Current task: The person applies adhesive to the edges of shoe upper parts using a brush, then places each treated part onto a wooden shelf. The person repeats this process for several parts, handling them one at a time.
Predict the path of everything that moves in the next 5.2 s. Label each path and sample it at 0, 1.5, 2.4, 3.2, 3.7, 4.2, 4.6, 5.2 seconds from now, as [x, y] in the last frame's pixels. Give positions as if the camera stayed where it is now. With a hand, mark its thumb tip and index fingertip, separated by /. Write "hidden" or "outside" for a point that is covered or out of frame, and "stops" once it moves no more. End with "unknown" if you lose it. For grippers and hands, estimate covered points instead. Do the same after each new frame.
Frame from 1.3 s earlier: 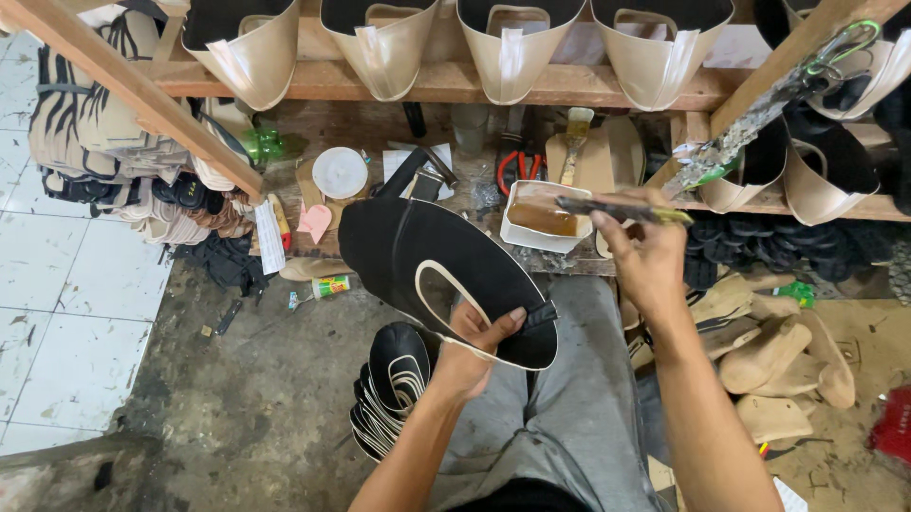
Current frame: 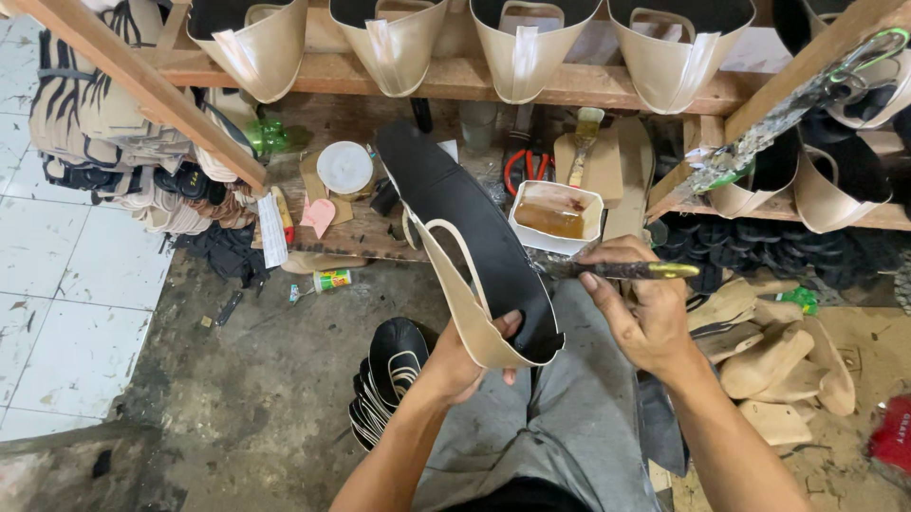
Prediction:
glue brush with dark and yellow handle: [615, 269] [599, 195] [605, 247] [570, 284] [555, 274] [569, 278] [583, 287] [605, 251]
beige shoe upper with black lining: [470, 249] [447, 346] [478, 306] [524, 364] [531, 380] [522, 381] [508, 370] [518, 373]
left hand: [517, 316]/[516, 326] [485, 291]/[481, 319] [491, 294]/[504, 298] [495, 299]/[500, 301] [497, 299]/[502, 298] [503, 302]/[492, 279] [483, 287]/[477, 265] [483, 289]/[476, 262]
right hand: [585, 278]/[585, 261] [583, 218]/[588, 210] [578, 268]/[575, 249] [556, 296]/[556, 277] [552, 298]/[553, 280] [559, 294]/[557, 277] [574, 323]/[565, 300] [591, 256]/[590, 232]

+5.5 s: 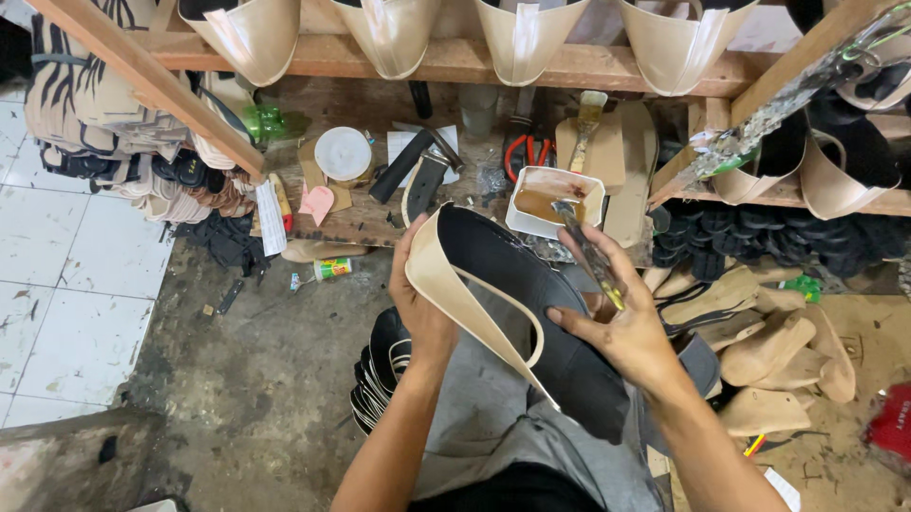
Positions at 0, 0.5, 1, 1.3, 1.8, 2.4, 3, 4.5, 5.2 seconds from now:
glue brush with dark and yellow handle: [589, 253] [647, 266] [610, 279] [609, 277] [615, 298] [563, 192] [626, 213] [618, 246] [578, 170]
beige shoe upper with black lining: [510, 316] [498, 332] [494, 335] [493, 332] [473, 323] [462, 317] [460, 303] [434, 306] [430, 347]
left hand: [446, 255]/[427, 223] [517, 299]/[521, 299] [517, 303]/[523, 299] [517, 305]/[524, 296] [494, 288]/[499, 274] [500, 303]/[493, 275] [504, 297]/[512, 302] [481, 278]/[484, 300] [473, 309]/[489, 308]
right hand: [557, 310]/[586, 225] [619, 265]/[620, 244] [581, 278]/[583, 259] [580, 281]/[581, 263] [582, 306]/[582, 288] [557, 207]/[575, 201] [586, 243]/[585, 225] [596, 278]/[588, 262] [575, 195]/[589, 185]

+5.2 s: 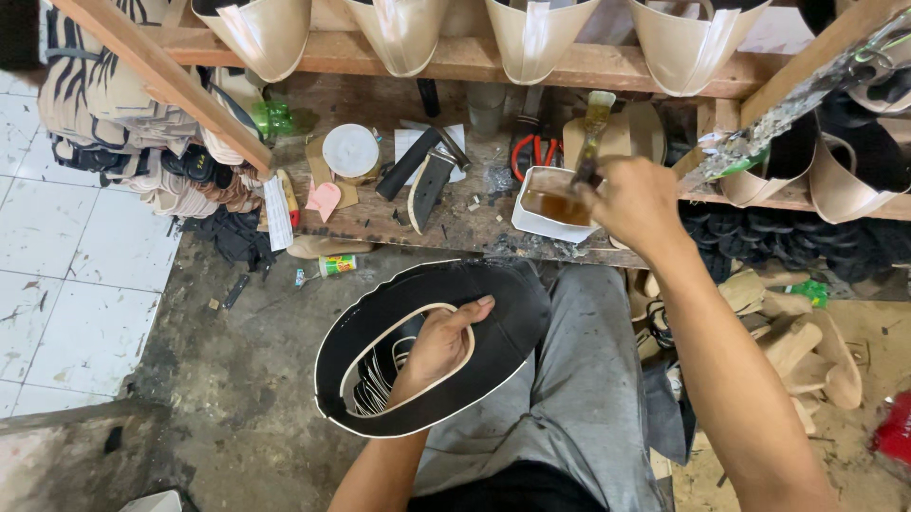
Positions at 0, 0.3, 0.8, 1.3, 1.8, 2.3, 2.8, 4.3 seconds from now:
glue brush with dark and yellow handle: [585, 171] [633, 206] [610, 236] [613, 245] [626, 252] [604, 253] [644, 261] [585, 185]
beige shoe upper with black lining: [434, 346] [446, 336] [451, 339] [448, 340] [445, 350] [461, 360] [449, 338] [470, 344]
left hand: [478, 308]/[493, 308] [494, 305]/[508, 302] [506, 308]/[522, 308] [495, 302]/[511, 301] [483, 296]/[499, 297] [500, 306]/[515, 301] [497, 288]/[490, 320] [518, 324]/[511, 327]
right hand: [582, 196]/[596, 186] [605, 235]/[600, 218] [585, 267]/[578, 247] [589, 273]/[583, 257] [594, 273]/[588, 256] [582, 270]/[578, 251] [593, 271]/[593, 250] [582, 201]/[590, 191]

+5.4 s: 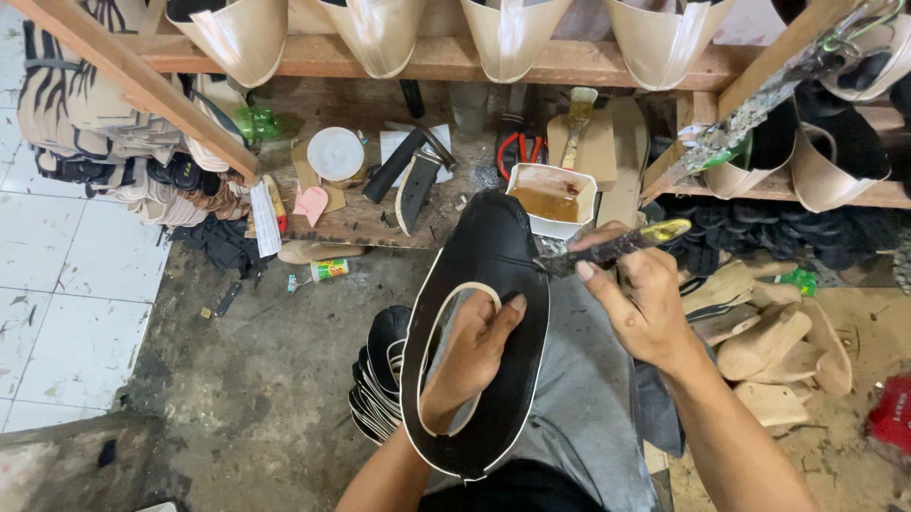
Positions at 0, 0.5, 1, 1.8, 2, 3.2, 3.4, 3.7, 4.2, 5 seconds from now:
glue brush with dark and yellow handle: [615, 247] [593, 257] [636, 260] [594, 321] [612, 296] [597, 319] [597, 319] [564, 296] [618, 325] [898, 436]
beige shoe upper with black lining: [475, 334] [481, 333] [454, 301] [483, 300] [481, 303] [461, 264] [461, 276] [511, 295] [418, 277] [842, 326]
beige shoe upper with black lining: [387, 344] [387, 344] [387, 344] [387, 344] [387, 344] [387, 344] [387, 344] [387, 344] [387, 344] [469, 339]
left hand: [522, 301]/[505, 326] [513, 295]/[487, 329] [500, 291]/[500, 259] [500, 281]/[491, 279] [515, 295]/[512, 284] [489, 277]/[475, 260] [489, 273]/[475, 267] [478, 282]/[467, 242] [481, 271]/[459, 245] [451, 330]/[443, 300]
right hand: [585, 265]/[583, 247] [576, 284]/[572, 268] [592, 277]/[590, 259] [575, 338]/[568, 320] [582, 307]/[581, 291] [572, 328]/[570, 307] [573, 333]/[571, 309] [568, 356]/[569, 327] [563, 364]/[613, 273] [799, 397]/outside

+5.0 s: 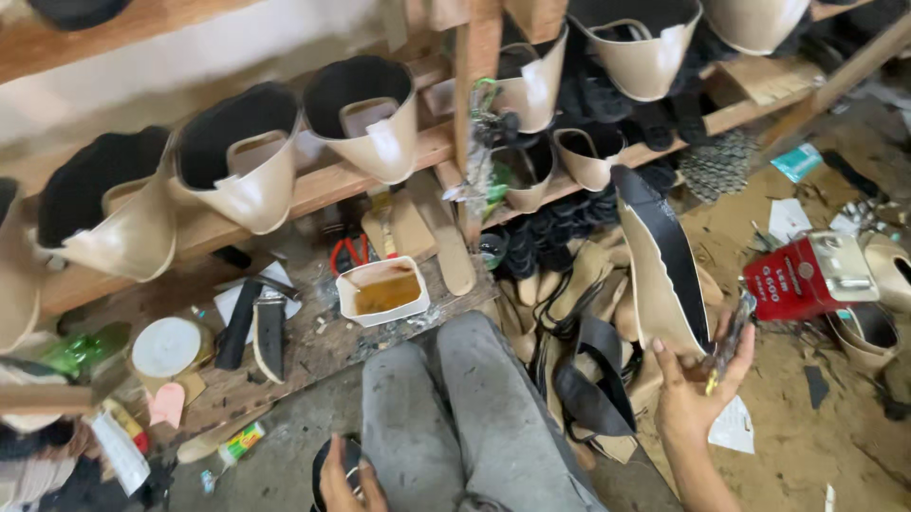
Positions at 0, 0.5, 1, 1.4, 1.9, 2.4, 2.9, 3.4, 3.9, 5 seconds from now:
glue brush with dark and yellow handle: [729, 341] [769, 173] [727, 142] [704, 198] [492, 378] [473, 372] [505, 348] [503, 356] [393, 262] [429, 325]
beige shoe upper with black lining: [662, 267] [707, 133] [671, 129] stops
beige shoe upper with black lining: [339, 476] hidden hidden hidden hidden hidden [384, 448] [425, 404] [313, 437] [265, 389]
left hand: [357, 453]/[335, 429] [391, 343]/[376, 318] [411, 293]/[399, 271] [421, 269]/[409, 249] [374, 277]/[365, 258] [279, 319]/[262, 302] [281, 468]/[286, 439] [412, 406]/[419, 397] [392, 376]/[396, 396] [376, 397]/[380, 375]
right hand: [658, 346]/[752, 323] [716, 168]/[831, 139] [688, 144]/[781, 103] [666, 197]/[751, 175] [487, 387]/[505, 355] [471, 396]/[478, 354] [497, 411]/[517, 326] [484, 423]/[510, 308] [395, 278]/[411, 264] [408, 346]/[397, 330]

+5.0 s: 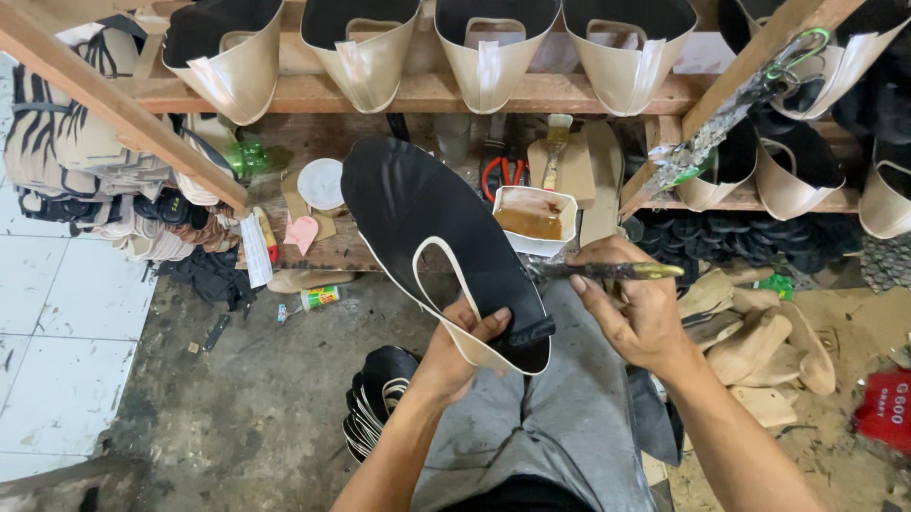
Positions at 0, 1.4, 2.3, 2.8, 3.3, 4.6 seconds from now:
glue brush with dark and yellow handle: [605, 270] [553, 296] [547, 279] [556, 258] [568, 249] [576, 202]
beige shoe upper with black lining: [448, 256] [520, 381] [527, 383] [532, 382] [527, 378] [415, 381]
left hand: [507, 313]/[515, 297] [496, 302]/[492, 282] [495, 300]/[488, 274] [495, 297]/[491, 273] [495, 300]/[492, 279] [466, 290]/[475, 285]
right hand: [573, 281]/[571, 261] [555, 310]/[547, 280] [542, 297]/[542, 275] [547, 288]/[546, 271] [553, 276]/[554, 261] [571, 228]/[585, 214]

